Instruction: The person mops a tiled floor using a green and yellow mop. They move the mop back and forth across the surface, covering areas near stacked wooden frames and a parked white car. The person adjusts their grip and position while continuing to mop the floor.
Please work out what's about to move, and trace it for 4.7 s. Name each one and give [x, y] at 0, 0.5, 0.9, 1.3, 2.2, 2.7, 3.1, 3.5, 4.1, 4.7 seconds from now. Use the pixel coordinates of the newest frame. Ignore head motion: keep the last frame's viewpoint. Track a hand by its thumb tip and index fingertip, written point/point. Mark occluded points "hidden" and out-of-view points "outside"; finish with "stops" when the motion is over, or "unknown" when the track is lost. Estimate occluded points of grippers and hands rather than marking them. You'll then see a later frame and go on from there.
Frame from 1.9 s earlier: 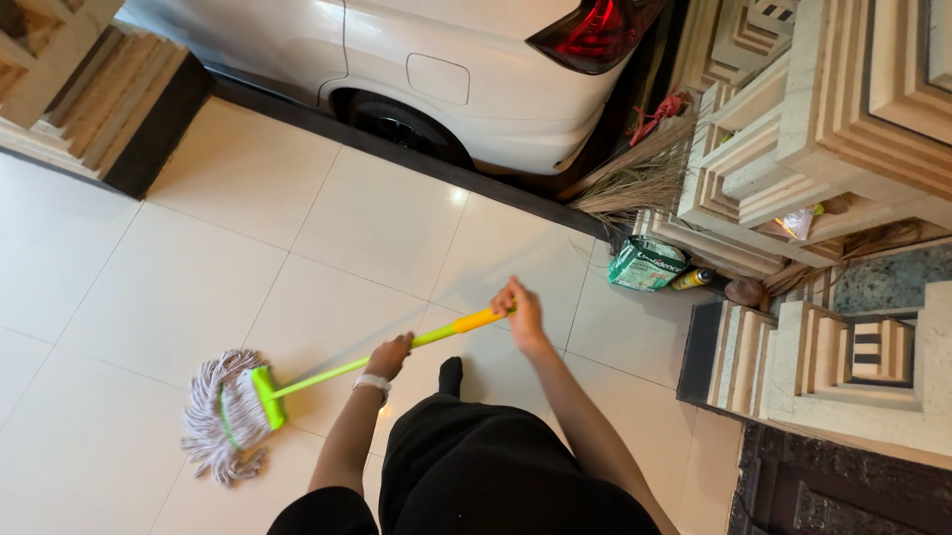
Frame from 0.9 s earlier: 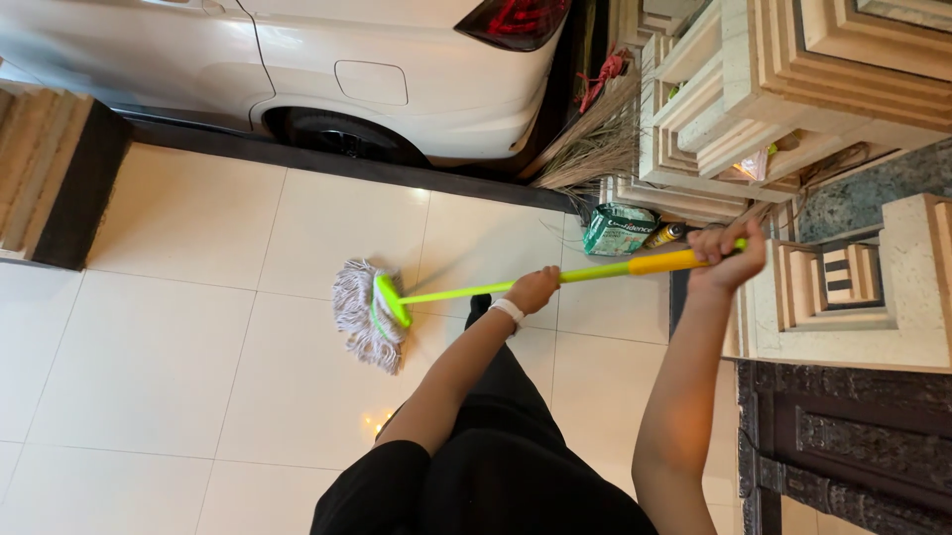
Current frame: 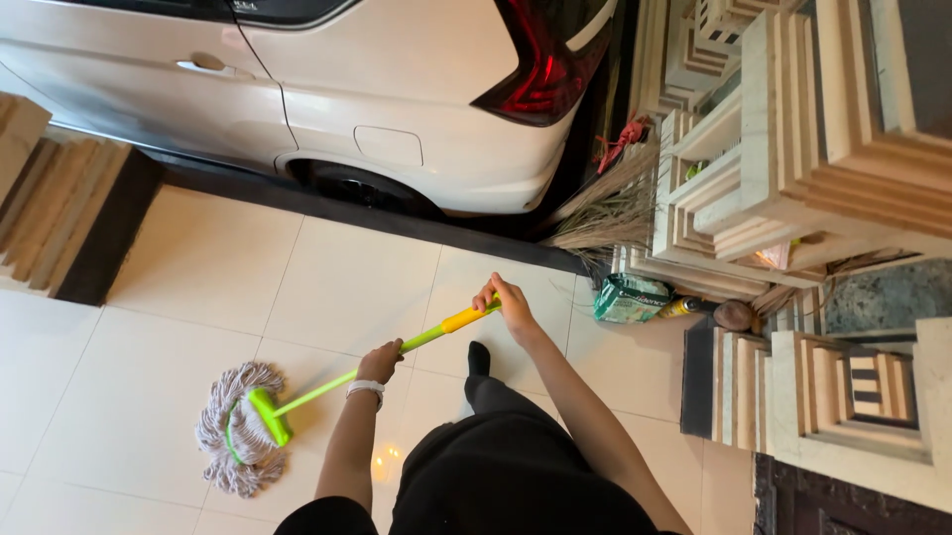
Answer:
green and yellow string mop: [342, 380] [463, 266] [519, 244] [466, 261] [404, 228] [503, 208] [462, 226] [356, 217] [376, 232] [636, 285]
left hand: [408, 355]/[403, 344] [514, 271]/[514, 256] [581, 255]/[580, 245] [538, 266]/[538, 257] [466, 241]/[468, 231] [573, 232]/[577, 227] [535, 258]/[550, 237] [420, 241]/[427, 231] [433, 261]/[437, 251] [677, 322]/[683, 310]
right hand: [494, 272]/[487, 302] [661, 169]/[637, 213] [774, 177]/[736, 209] [693, 184]/[677, 209] [592, 142]/[565, 176] [761, 148]/[735, 176] [708, 195]/[689, 216] [516, 181]/[507, 195] [529, 210]/[520, 234] [933, 290]/[911, 336]

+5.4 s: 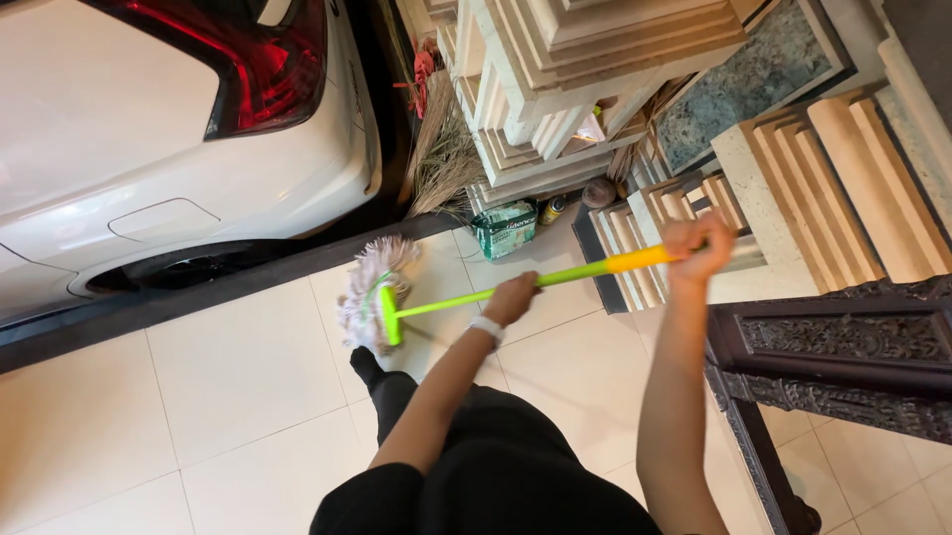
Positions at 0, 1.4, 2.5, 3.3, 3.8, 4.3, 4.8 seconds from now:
green and yellow string mop: [470, 299] [438, 302] [498, 354] [393, 485] [476, 493] [682, 518] [694, 520]
left hand: [541, 294]/[535, 286] [501, 289]/[501, 272] [553, 327]/[565, 305] [457, 430]/[463, 396] [544, 446]/[542, 418] [714, 468]/[735, 454] [792, 512]/[771, 491]
right hand: [719, 210]/[703, 244] [630, 209]/[626, 255] [758, 283]/[706, 309] [585, 413]/[570, 446] [748, 473]/[722, 501] outside outside

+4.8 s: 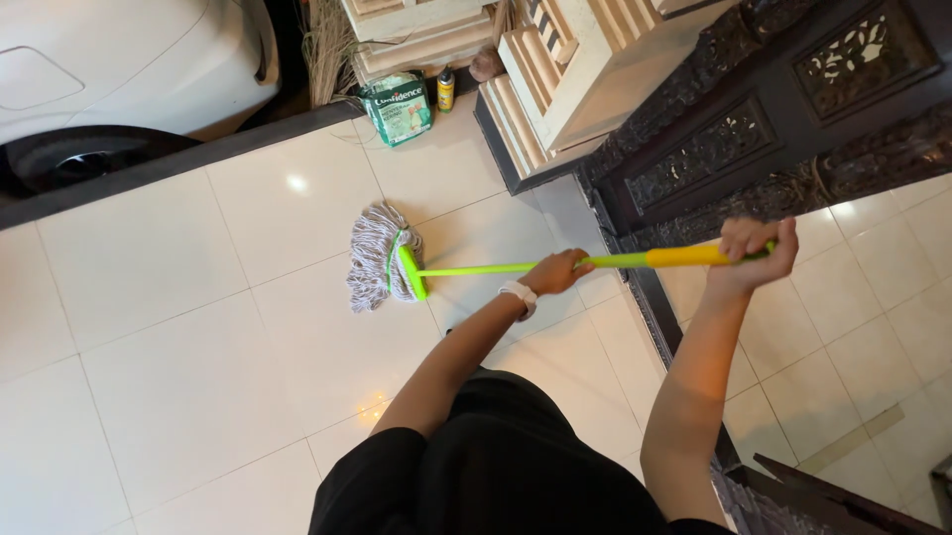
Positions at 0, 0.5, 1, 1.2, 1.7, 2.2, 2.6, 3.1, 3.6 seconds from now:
green and yellow string mop: [498, 269] [365, 316] [277, 367] [331, 350] [542, 342] [528, 354] [418, 409] [414, 426] [479, 444]
left hand: [596, 263]/[591, 261] [455, 307]/[452, 291] [360, 356]/[354, 342] [417, 339]/[411, 319] [630, 333]/[617, 319] [611, 331]/[607, 321] [484, 378]/[479, 354] [471, 387]/[471, 369] [506, 398]/[499, 368]
right hand: [792, 220]/[756, 249] [557, 271]/[551, 295] [419, 346]/[421, 371] [497, 320]/[492, 337] [803, 306]/[800, 344] [803, 289]/[791, 318] [594, 331]/[591, 355] [582, 354]/[590, 386] [586, 430]/[601, 437]

